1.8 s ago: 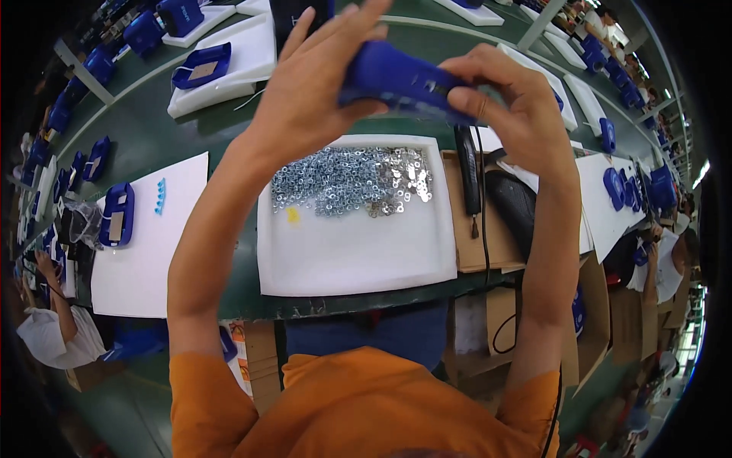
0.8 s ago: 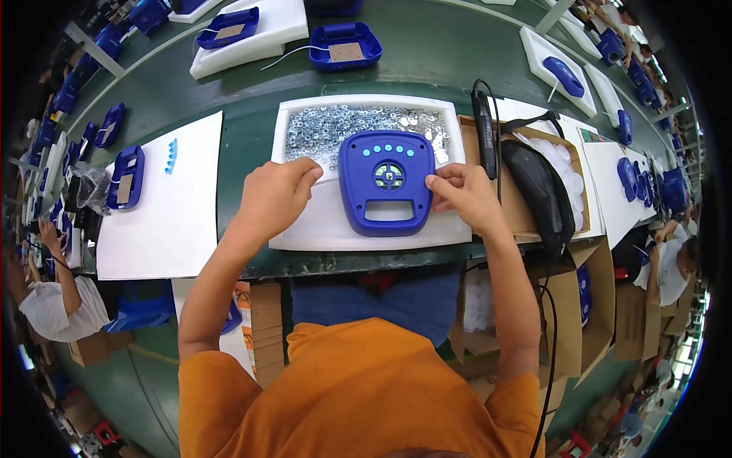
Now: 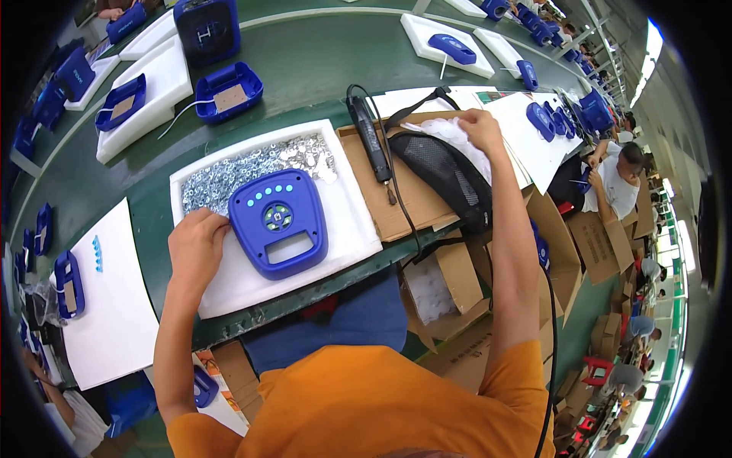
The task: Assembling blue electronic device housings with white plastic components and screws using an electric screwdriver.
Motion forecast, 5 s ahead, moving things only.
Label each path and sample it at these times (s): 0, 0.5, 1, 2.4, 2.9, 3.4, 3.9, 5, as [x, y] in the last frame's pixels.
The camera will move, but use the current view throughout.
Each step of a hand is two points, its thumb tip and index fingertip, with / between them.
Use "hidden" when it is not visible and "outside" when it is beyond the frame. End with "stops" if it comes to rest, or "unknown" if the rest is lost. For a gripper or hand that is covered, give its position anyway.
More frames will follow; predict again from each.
round white plastic disc: hidden [448, 128] [429, 124] [284, 214] stops
left hand: [224, 226]/[224, 224] [217, 236]/[214, 234] [235, 245]/[231, 239] [241, 236]/[238, 229] [243, 234]/[239, 229] [235, 233]/[232, 226] [273, 218]/[276, 211] [272, 239]/[266, 216]
right hand: [456, 122]/[458, 120] [447, 138]/[450, 133] [429, 135]/[432, 112] [327, 176]/[326, 171] [327, 176]/[327, 173] [295, 218]/[290, 214] [327, 218]/[323, 213] [309, 249]/[298, 232]

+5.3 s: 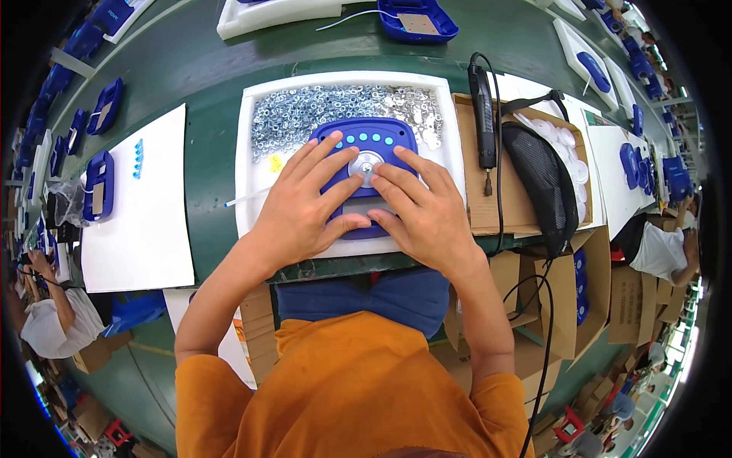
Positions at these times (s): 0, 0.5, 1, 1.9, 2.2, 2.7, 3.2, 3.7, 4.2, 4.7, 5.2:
round white plastic disc: [366, 168] [367, 172] [367, 176] stops
left hand: [363, 221]/[358, 178] [360, 212]/[355, 173] [359, 212]/[356, 169] [356, 207]/[356, 172] [351, 205]/[358, 173] stops
right hand: [376, 213]/[379, 183] [365, 226]/[377, 184] [357, 237]/[373, 182] [369, 220]/[373, 180] [369, 223]/[372, 182] [371, 219]/[375, 185] [365, 223]/[370, 187] [372, 216]/[373, 185] [374, 215]/[373, 182] stops

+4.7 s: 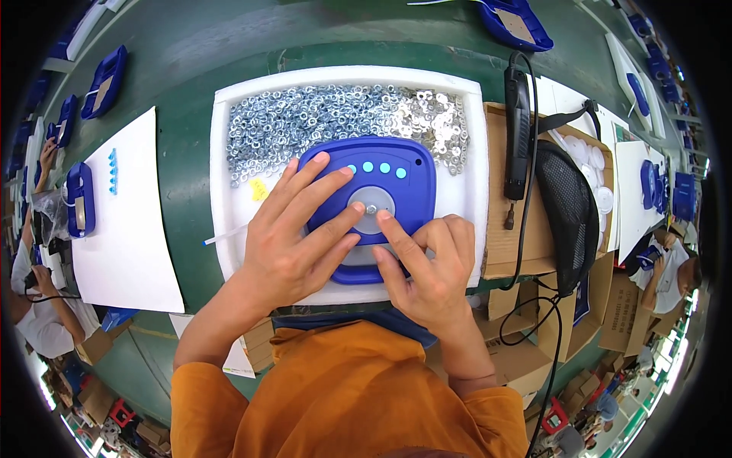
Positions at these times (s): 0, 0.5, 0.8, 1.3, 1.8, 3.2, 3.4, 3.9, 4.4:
right hand: [378, 248]/[381, 217] [381, 244]/[378, 212] [378, 243]/[382, 212] [375, 251]/[377, 225] [368, 259]/[377, 227] [374, 247]/[372, 221] [377, 245]/[374, 219] [374, 244]/[378, 220] [377, 237]/[377, 215]

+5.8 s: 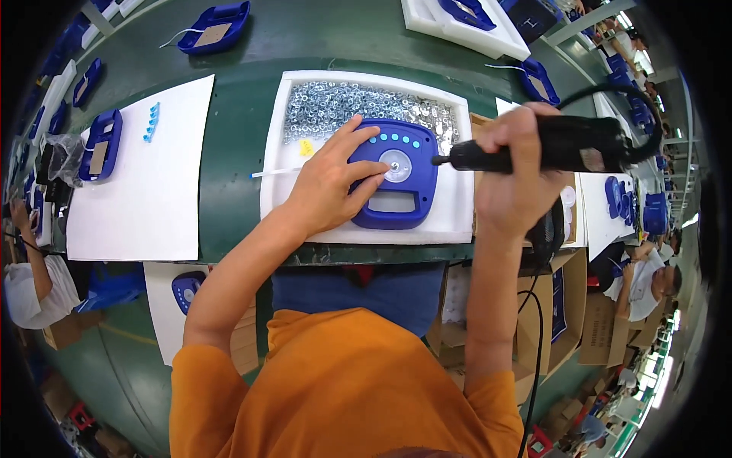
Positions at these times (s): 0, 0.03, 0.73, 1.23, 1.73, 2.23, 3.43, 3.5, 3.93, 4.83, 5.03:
blue plastic device housing: [392, 173] [392, 173] [391, 174] [391, 175] [397, 172] [429, 161] [422, 5] stops
blue plastic device housing: [539, 82] [539, 82] [539, 82] [539, 82] [539, 82] [539, 82] [593, 113] [599, 105] [561, 59] [403, 210] [417, 220]
blue plastic device housing: [467, 11] [467, 11] [467, 11] [467, 11] [467, 11] [467, 11] [493, 22] [495, 21] [395, 2] [164, 163] [164, 163]
black electric screwdriver: [540, 145] [531, 142] [463, 124] [463, 117] [531, 131] [503, 147] stops
round white plastic disc: [395, 166] [396, 166] [395, 168] [394, 169] [399, 165] [435, 147] outside stops
right hand: [514, 113]/[527, 104] [503, 109]/[517, 100] [401, 121]/[420, 114] [398, 108]/[415, 111] [540, 110]/[528, 107] [531, 86]/[532, 95] [576, 124]/[579, 120] [576, 122]/[581, 116] [561, 103]/[559, 98] [448, 96]/[420, 112] [434, 105]/[407, 121]

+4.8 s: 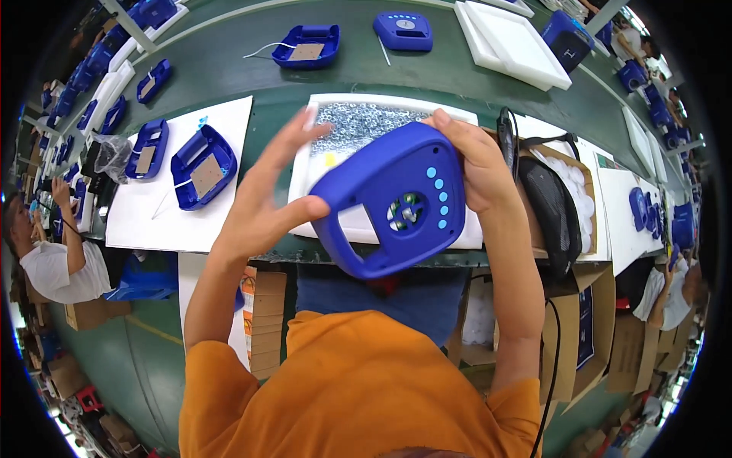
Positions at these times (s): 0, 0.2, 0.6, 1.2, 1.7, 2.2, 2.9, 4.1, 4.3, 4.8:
blue plastic device housing: [391, 200] [402, 209] [366, 160] [402, 181] stops
round white plastic disc: hidden hidden hidden hidden hidden hidden [540, 152] [402, 176] stops
left hand: [331, 215]/[311, 121] [382, 223]/[387, 141] [330, 160]/[304, 118] [317, 161]/[317, 157] [333, 160]/[333, 161] [341, 155]/[338, 154] [353, 170]/[348, 167] [363, 174]/[363, 168] stops
right hand: [440, 108]/[419, 124] [425, 116]/[406, 133] [417, 180]/[427, 161] [439, 183]/[442, 180] [586, 145]/[582, 143] [549, 166]/[555, 158] [543, 153]/[543, 152] [451, 168]/[454, 165] [452, 166]/[455, 162] [456, 163]/[460, 164]

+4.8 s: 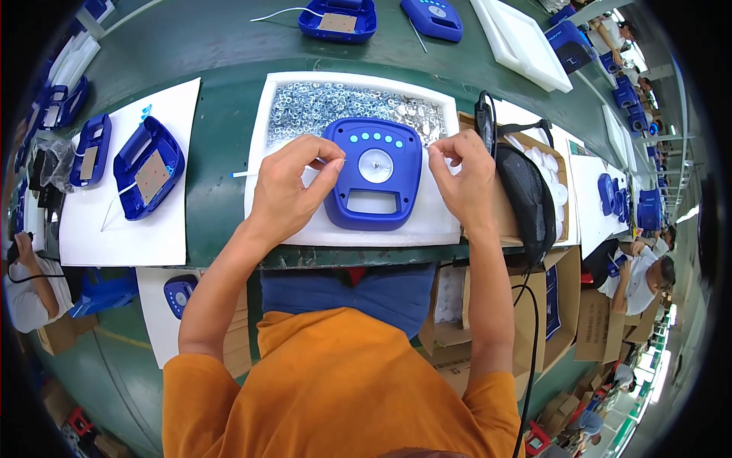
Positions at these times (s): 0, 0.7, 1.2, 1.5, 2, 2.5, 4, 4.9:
black electric screwdriver: [485, 126] [485, 126] [485, 126] [485, 126] [485, 126] [485, 126] [488, 131] [521, 168]
left hand: [336, 164]/[338, 158] [336, 162]/[340, 157] [350, 158]/[350, 152] [372, 167]/[372, 161] [355, 184]/[360, 161] [361, 205]/[363, 166] [359, 198]/[357, 174] [365, 191]/[365, 170]
right hand: [434, 150]/[438, 151] [419, 153]/[426, 152] [387, 177]/[388, 172] [413, 176]/[415, 168] [404, 195]/[406, 182] [362, 220]/[377, 187] [463, 154]/[476, 139] [529, 139]/[524, 126]

